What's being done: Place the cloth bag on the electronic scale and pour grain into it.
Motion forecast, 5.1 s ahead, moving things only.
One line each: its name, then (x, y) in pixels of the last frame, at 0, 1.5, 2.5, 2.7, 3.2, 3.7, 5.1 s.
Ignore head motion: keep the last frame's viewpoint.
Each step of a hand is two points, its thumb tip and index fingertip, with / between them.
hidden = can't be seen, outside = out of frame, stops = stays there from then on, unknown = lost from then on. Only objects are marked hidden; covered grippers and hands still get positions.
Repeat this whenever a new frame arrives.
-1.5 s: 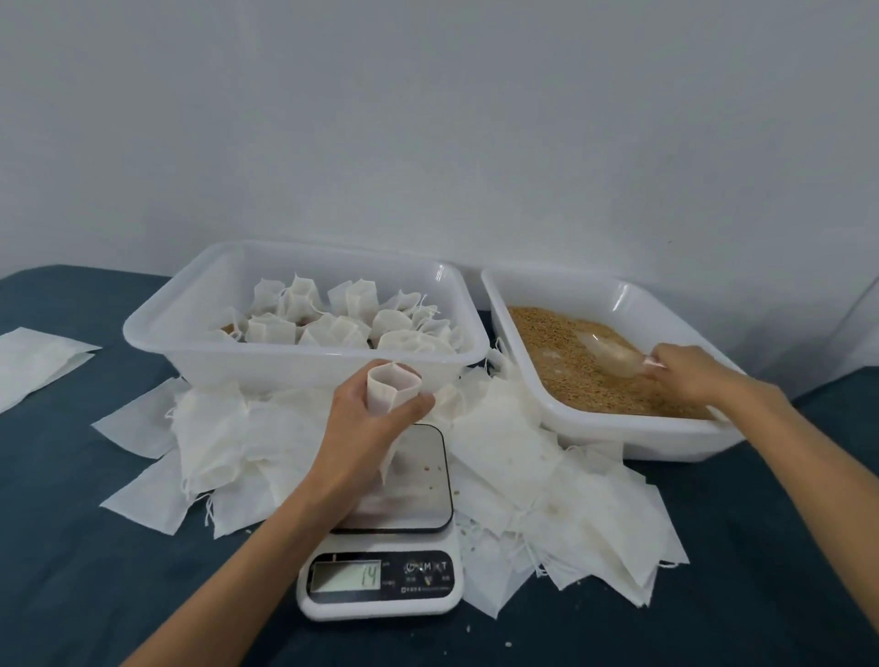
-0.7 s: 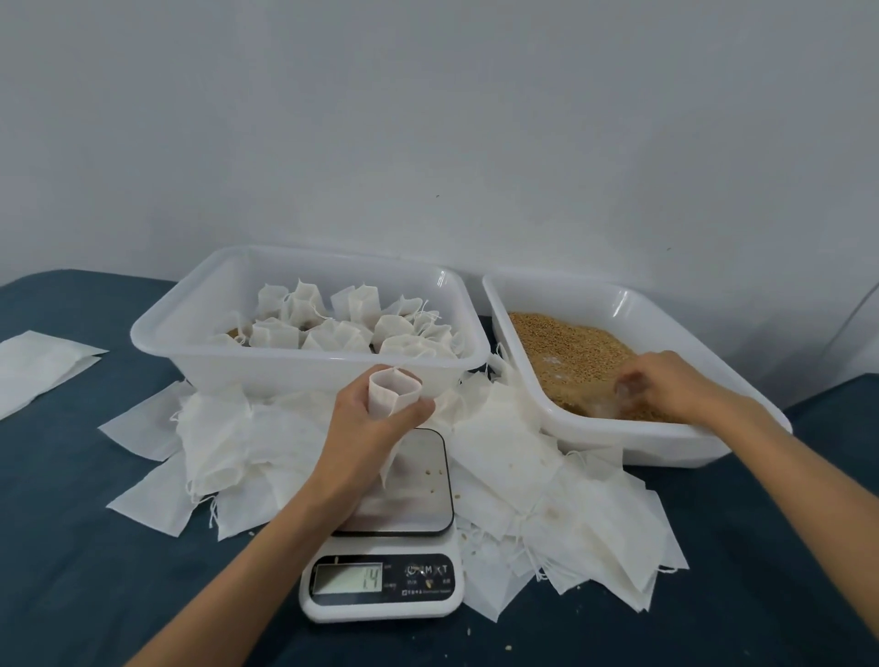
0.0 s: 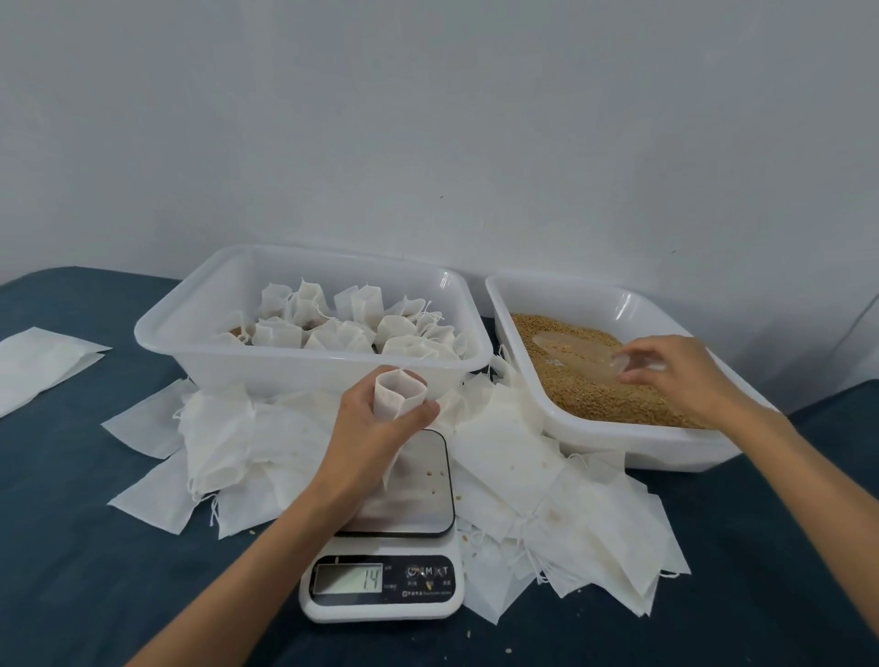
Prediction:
clear plastic scoop: (584, 356) (463, 355) stops
right hand: (619, 383)/(612, 359) (529, 345)/(501, 312) (530, 343)/(501, 312) stops

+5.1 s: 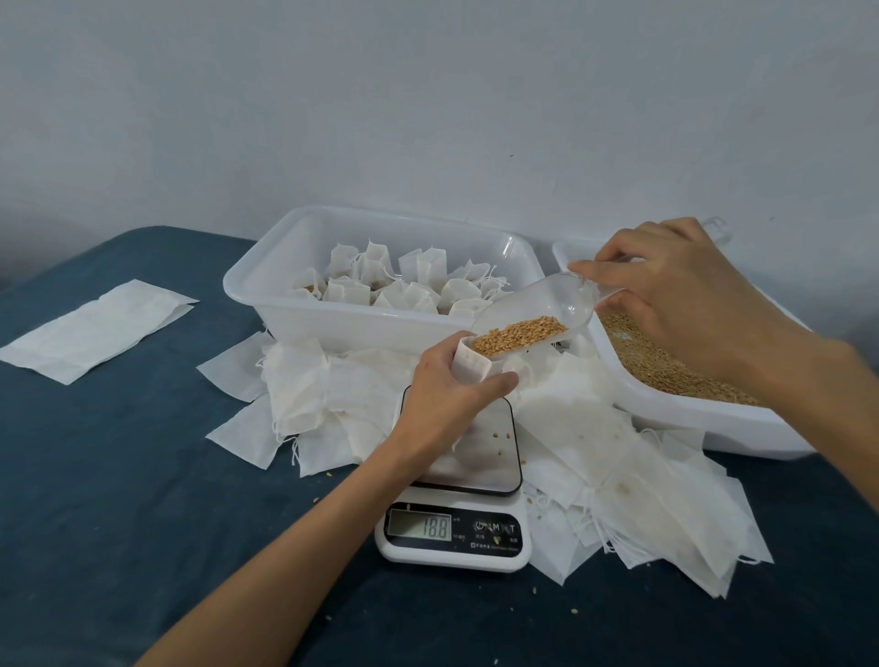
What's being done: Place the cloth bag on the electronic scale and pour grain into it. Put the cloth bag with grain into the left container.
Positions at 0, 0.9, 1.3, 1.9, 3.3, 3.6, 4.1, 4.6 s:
clear plastic scoop: (533, 316) (532, 319) (531, 317) (535, 324) (654, 366) stops
white drawstring cloth bag: (471, 381) (471, 382) (470, 382) (474, 383) (483, 377) (488, 362) (302, 272) hidden
left hand: (516, 373)/(497, 356) (516, 373)/(500, 354) (516, 372)/(500, 354) (515, 376)/(502, 360) (502, 360)/(500, 369) (481, 334)/(464, 361) (311, 233)/(316, 245) (414, 261)/(420, 257)
right hand: (614, 302)/(583, 272) (612, 307)/(581, 274) (616, 301)/(582, 271) (599, 323)/(579, 295) (528, 374)/(536, 402) (547, 372)/(544, 401) (557, 369)/(551, 401) (640, 335)/(598, 362)

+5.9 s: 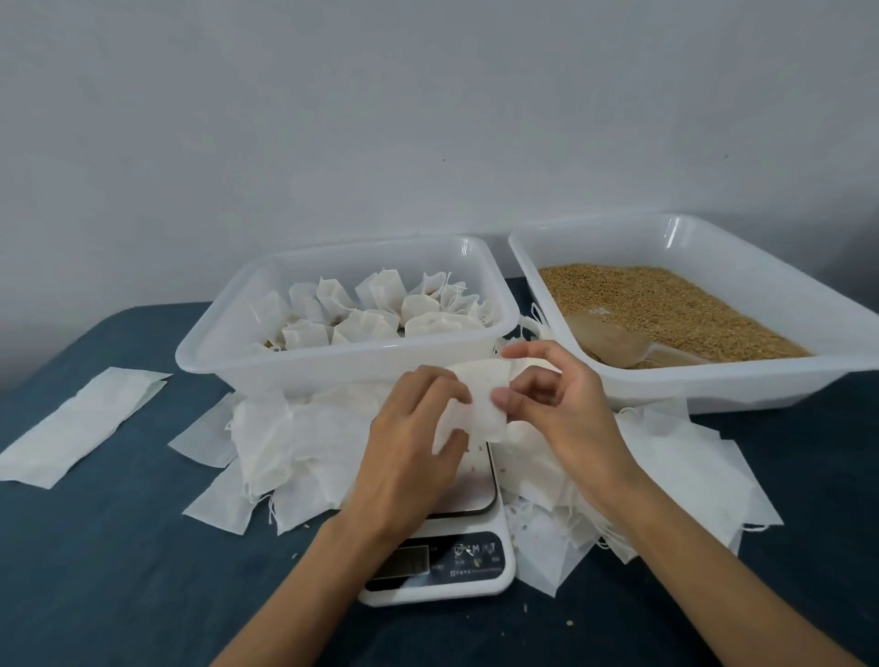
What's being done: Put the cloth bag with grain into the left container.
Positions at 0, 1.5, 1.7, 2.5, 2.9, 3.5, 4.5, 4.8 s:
white drawstring cloth bag: (481, 396) (460, 377) (463, 378) (466, 376) (467, 379) (463, 381) (432, 426) (445, 411)
left hand: (453, 424)/(465, 403) (444, 404)/(446, 400) (453, 406)/(462, 388) (429, 381)/(443, 364) (417, 382)/(431, 353) (417, 393)/(427, 349) (475, 405)/(468, 373) (482, 404)/(473, 383)
right hand: (489, 393)/(502, 357) (496, 380)/(500, 376) (510, 367)/(513, 370) (490, 378)/(516, 425) (489, 385)/(511, 431) (495, 382)/(527, 425) (366, 341)/(419, 408) (477, 252)/(508, 306)

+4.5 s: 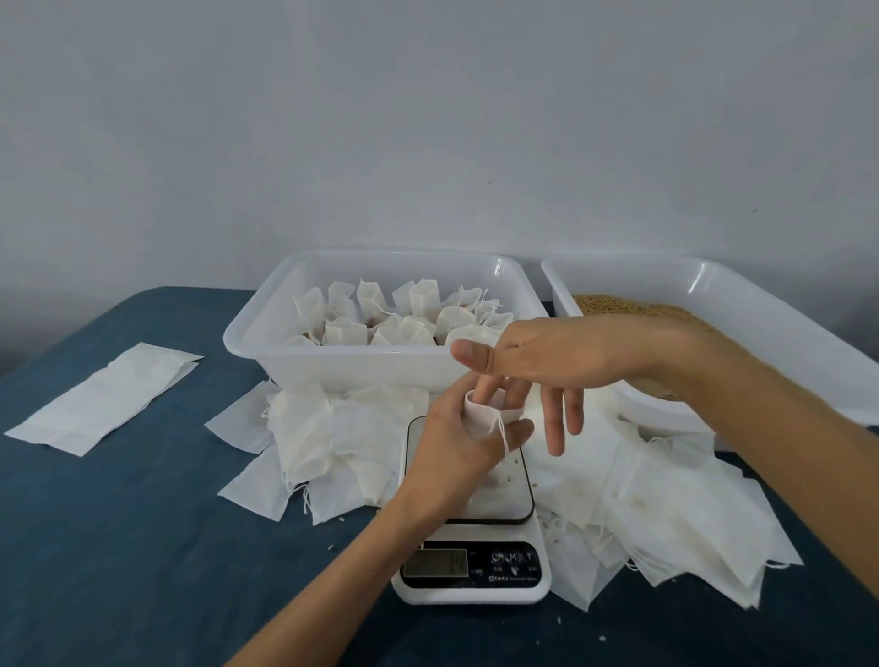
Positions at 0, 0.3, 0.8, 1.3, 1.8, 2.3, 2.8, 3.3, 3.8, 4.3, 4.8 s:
clear plastic scoop: (652, 388) (652, 388) (646, 371) (652, 315) (617, 330) (641, 320) (567, 350) (547, 356) (537, 357) stops
white drawstring cloth bag: (488, 433) (493, 421) (473, 415) (467, 409) (469, 412) (466, 410) (474, 416) stops
left hand: (524, 419)/(519, 387) (531, 418)/(522, 397) (517, 411)/(507, 397) stops
right hand: (451, 345)/(474, 415) (551, 275)/(566, 328) (669, 399)/(677, 393) (697, 326)/(692, 326) (626, 341)/(645, 339) (667, 335)/(675, 337) (615, 355)/(596, 337) (607, 339)/(582, 318) (602, 334)/(574, 314) (608, 331)/(580, 311) (603, 330)/(581, 309)

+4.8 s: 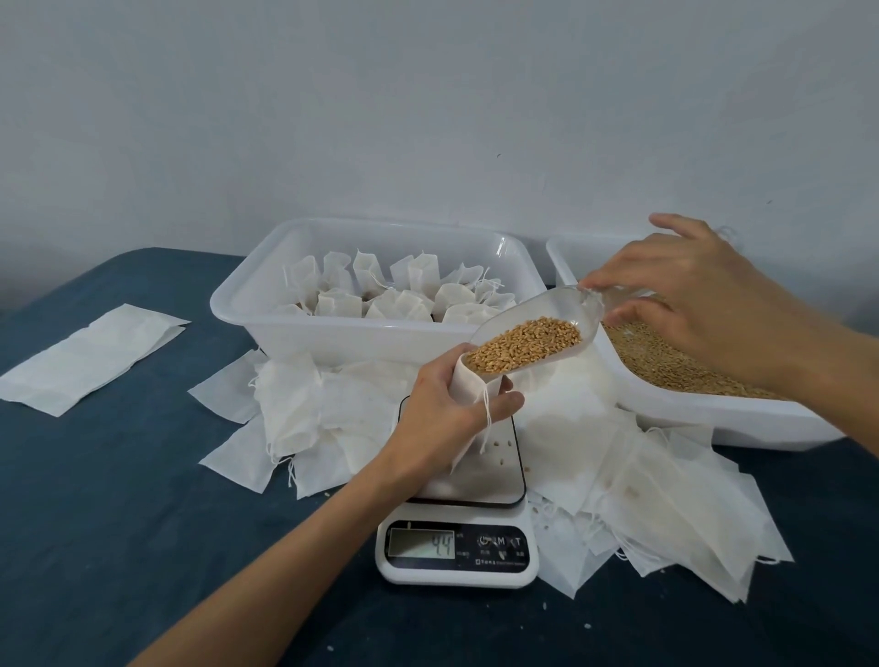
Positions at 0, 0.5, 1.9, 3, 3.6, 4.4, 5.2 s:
clear plastic scoop: (536, 334) (535, 335) (534, 336) (532, 338) (531, 338) (530, 336) (645, 316)
right hand: (612, 313)/(590, 289) (609, 314)/(588, 288) (613, 313)/(590, 288) (610, 314)/(589, 288) (607, 320)/(587, 293) (609, 312)/(590, 287) (679, 350)/(689, 330)

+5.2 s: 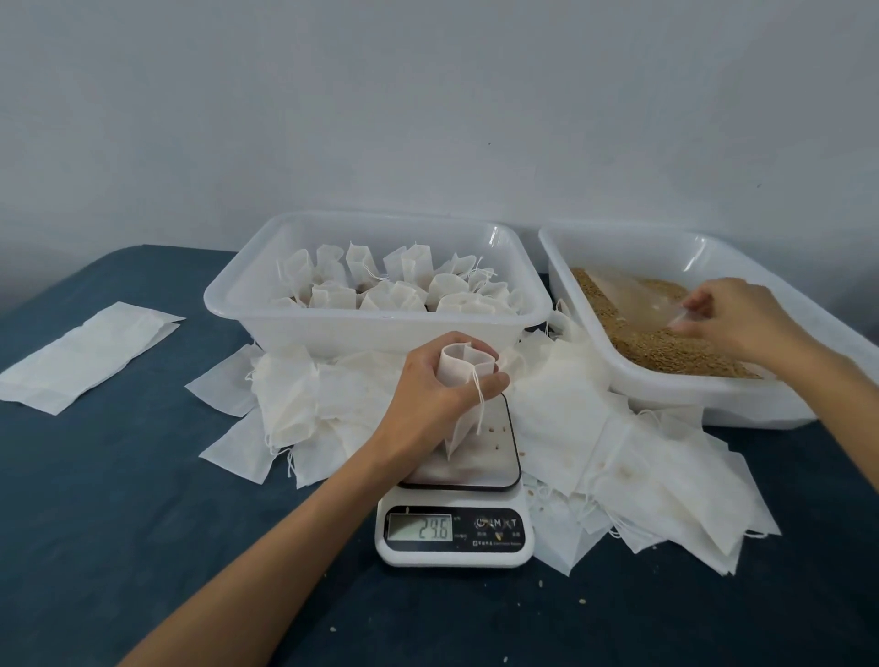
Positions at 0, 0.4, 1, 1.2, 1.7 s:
clear plastic scoop: (636, 301) (638, 345) stops
white drawstring cloth bag: (464, 386) (466, 387) (463, 387) (463, 396) (360, 259)
left hand: (506, 379)/(493, 369) (506, 380)/(493, 367) (500, 376)/(490, 359) (475, 369)/(471, 393) (349, 224)/(349, 253)
right hand: (670, 334)/(679, 314) (664, 372)/(678, 363) (500, 351)/(495, 366) (505, 357)/(497, 370) (523, 348)/(507, 365)

